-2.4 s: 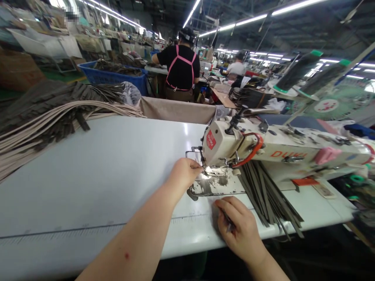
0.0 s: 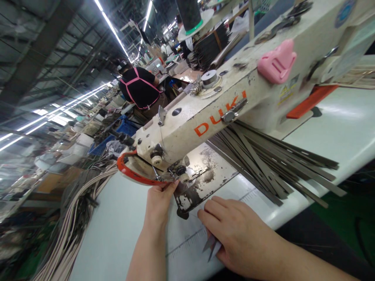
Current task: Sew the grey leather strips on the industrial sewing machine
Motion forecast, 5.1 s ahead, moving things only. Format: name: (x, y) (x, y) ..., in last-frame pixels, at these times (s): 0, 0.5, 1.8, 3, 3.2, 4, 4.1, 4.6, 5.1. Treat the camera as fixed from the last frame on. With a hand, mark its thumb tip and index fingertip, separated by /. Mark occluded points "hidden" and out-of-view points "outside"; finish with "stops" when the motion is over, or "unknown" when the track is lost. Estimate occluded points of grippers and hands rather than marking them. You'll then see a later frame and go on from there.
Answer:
pink-handled thread snips: (211, 244) (212, 245) (211, 243) hidden hidden (216, 259) (220, 262) (245, 271) (199, 233)
left hand: (179, 179)/(178, 177) (178, 180)/(176, 178) (179, 178)/(177, 177) outside outside (156, 255)/(169, 239) (179, 242)/(193, 223) (187, 238)/(191, 232) (170, 258)/(172, 252)

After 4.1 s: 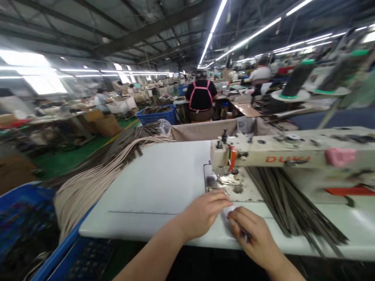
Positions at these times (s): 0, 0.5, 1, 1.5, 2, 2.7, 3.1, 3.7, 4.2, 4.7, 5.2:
pink-handled thread snips: (246, 233) (273, 236) (229, 215) (228, 219) (227, 226) (225, 226) stops
left hand: (220, 209)/(235, 206) (232, 209)/(232, 208) (229, 208)/(228, 207) (205, 177)/(199, 175) (220, 182)/(212, 180) (218, 180)/(211, 177) stops
right hand: (236, 219)/(229, 222) (253, 220)/(247, 226) (230, 217)/(218, 198) (230, 220)/(220, 206) (228, 222)/(225, 219) (225, 224)/(225, 222) (224, 225)/(225, 223) (223, 224)/(225, 222) stops

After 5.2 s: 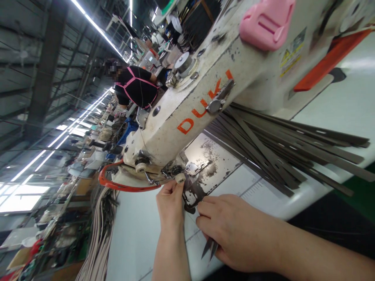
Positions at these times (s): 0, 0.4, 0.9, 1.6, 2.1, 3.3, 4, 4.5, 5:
pink-handled thread snips: (210, 247) (210, 249) (209, 251) (210, 250) (210, 251) (215, 253) hidden hidden (241, 170)
left hand: (184, 177)/(181, 179) (185, 176)/(182, 179) (186, 177)/(182, 182) (185, 176)/(182, 184) (184, 176)/(180, 183) (185, 173)/(185, 178) (184, 173)/(188, 174) (187, 180)/(189, 176) (181, 181)/(179, 174)
right hand: (207, 243)/(208, 234) (205, 245)/(206, 232) (206, 242)/(206, 232) (206, 241)/(207, 231) (206, 243)/(207, 232) (211, 242)/(202, 239) (194, 168)/(191, 167) (198, 173)/(198, 174) (214, 180)/(222, 174)

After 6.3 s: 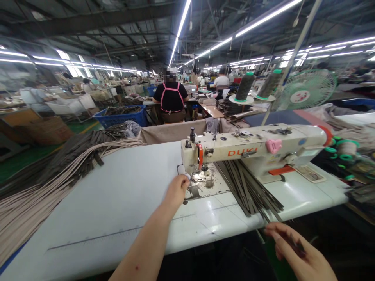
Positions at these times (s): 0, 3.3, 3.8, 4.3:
pink-handled thread snips: (298, 247) hidden hidden (275, 243)
left hand: (187, 183)/(188, 185) (204, 188)/(208, 188) (280, 274)/(288, 262) (156, 242)/(161, 259)

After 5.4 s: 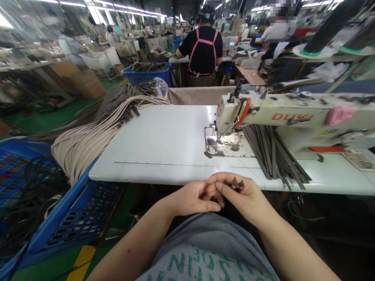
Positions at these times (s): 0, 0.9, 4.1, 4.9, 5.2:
pink-handled thread snips: (237, 185) (264, 179) hidden (309, 120) (296, 126)
left hand: (220, 206)/(221, 197) (149, 194)/(141, 203) unknown
right hand: (215, 182)/(209, 182) (243, 178)/(239, 176) (230, 166)/(229, 151) (297, 125)/(277, 132) (257, 156)/(249, 160)

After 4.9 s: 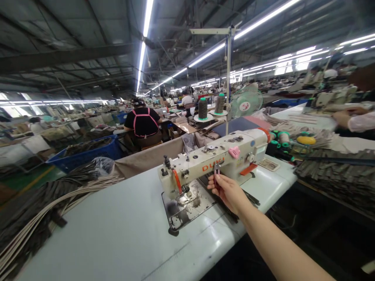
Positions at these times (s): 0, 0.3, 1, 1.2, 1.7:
pink-handled thread snips: (217, 169) (213, 176) stops
metal bobbin case with bobbin: hidden (175, 249) (193, 241) (193, 240) (179, 223)
right hand: (215, 173)/(210, 179) (204, 217)/(204, 220) (195, 240)/(187, 232) (196, 239)/(188, 230) (205, 197)/(201, 200)

